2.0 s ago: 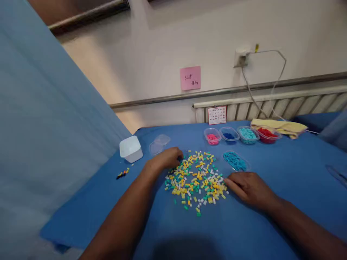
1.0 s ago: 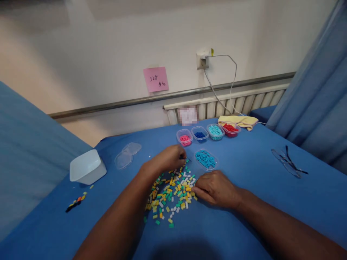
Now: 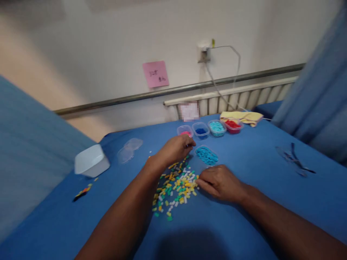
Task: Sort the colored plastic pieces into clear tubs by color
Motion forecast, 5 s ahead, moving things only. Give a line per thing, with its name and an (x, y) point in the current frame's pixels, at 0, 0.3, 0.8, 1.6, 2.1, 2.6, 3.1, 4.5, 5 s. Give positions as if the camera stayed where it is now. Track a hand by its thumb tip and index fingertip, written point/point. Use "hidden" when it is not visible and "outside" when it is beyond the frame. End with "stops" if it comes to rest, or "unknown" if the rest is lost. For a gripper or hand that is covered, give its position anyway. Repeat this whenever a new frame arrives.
left hand: (191, 148)/(195, 147) (138, 164)/(143, 162) (142, 174)/(150, 168) (147, 177)/(157, 173) (152, 179)/(158, 181) (177, 163)/(183, 163) (206, 150)/(211, 152) (173, 189)/(172, 169) (144, 184)/(149, 183)
right hand: (197, 182)/(205, 188) (199, 186)/(205, 192) (200, 188)/(207, 193) (199, 188)/(204, 192) (199, 187)/(205, 192) (195, 188)/(202, 193) (196, 181)/(206, 187) (201, 191)/(207, 194) unknown

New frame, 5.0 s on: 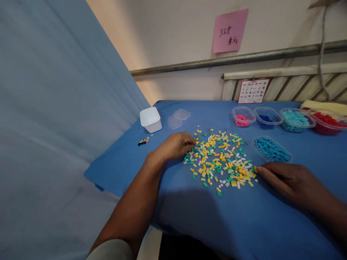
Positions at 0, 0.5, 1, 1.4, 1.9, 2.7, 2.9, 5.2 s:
left hand: (192, 146)/(196, 147) (196, 151)/(198, 152) (198, 154)/(202, 157) (200, 152)/(203, 156) (196, 149)/(202, 148) (264, 135)/(276, 133) (262, 136)/(273, 134) (190, 166)/(188, 171)

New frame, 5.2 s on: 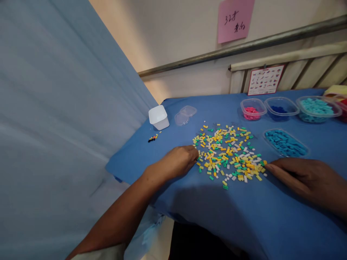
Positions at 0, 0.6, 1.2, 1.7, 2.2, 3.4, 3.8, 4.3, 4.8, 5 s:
left hand: (196, 160)/(194, 164) (192, 159)/(196, 161) (188, 152)/(190, 156) (185, 151)/(187, 155) (248, 132)/(256, 135) (268, 122)/(273, 123) (227, 150)/(229, 155) (226, 149)/(222, 152) (236, 147)/(230, 149) (252, 149)/(241, 152)

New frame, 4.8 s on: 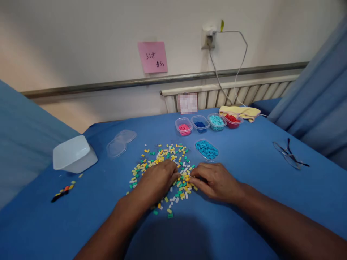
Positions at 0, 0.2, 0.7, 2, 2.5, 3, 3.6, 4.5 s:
pile of yellow, green and white plastic pieces: (167, 166) (167, 166) (167, 166) (172, 176) (175, 175) stops
left hand: (179, 173)/(175, 176) (188, 173)/(182, 178) (201, 191)/(200, 191) (177, 196)/(172, 169) (187, 198)/(179, 169) (154, 186)/(157, 189) (157, 192)/(159, 199) (176, 175)/(176, 174)
right hand: (191, 181)/(192, 180) (190, 181)/(190, 176) (208, 154)/(207, 152) (192, 192)/(185, 168) (211, 161)/(218, 147) (211, 162)/(219, 149) (211, 161)/(218, 149) (201, 171)/(197, 162)

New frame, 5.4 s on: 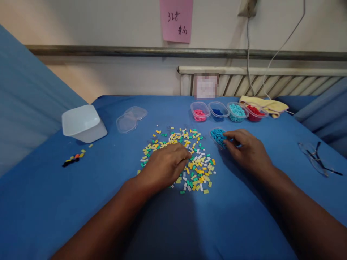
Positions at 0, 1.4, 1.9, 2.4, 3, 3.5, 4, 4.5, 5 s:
shallow clear tray of blue pieces: (220, 138) hidden (263, 136) stops
empty clear plastic lid: (126, 123) (126, 123) (126, 123) (126, 123) (126, 123) (126, 123) (126, 123) (124, 128) (212, 141)
pile of yellow, green and white plastic pieces: (187, 157) (172, 155) (182, 161) (182, 161) (186, 165) (191, 166) (196, 174) (181, 170) (181, 170)
left hand: (187, 161)/(189, 162) (203, 187)/(203, 184) (159, 137)/(155, 129) (168, 126)/(165, 121) (199, 141)/(197, 131) (172, 160)/(172, 143) (185, 143)/(179, 131) (135, 135)/(131, 138) (234, 179)/(224, 173)

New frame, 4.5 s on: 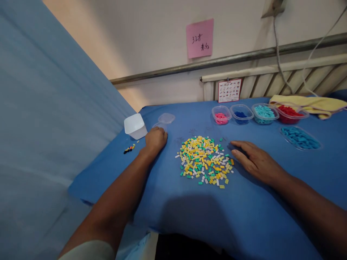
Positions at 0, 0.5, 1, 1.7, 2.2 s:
empty clear plastic lid: (159, 127) (229, 138) (255, 143) stops
pile of yellow, green and white plastic pieces: (204, 159) (204, 159) (205, 154) (196, 154) (191, 157)
left hand: (166, 132)/(163, 135) (249, 174)/(239, 168) (216, 179)/(219, 156) (201, 164)/(198, 143) (197, 172)/(195, 149)
right hand: (233, 153)/(228, 145) (238, 144)/(236, 138) (257, 138)/(261, 126) (199, 178)/(198, 154) (191, 181)/(192, 154)

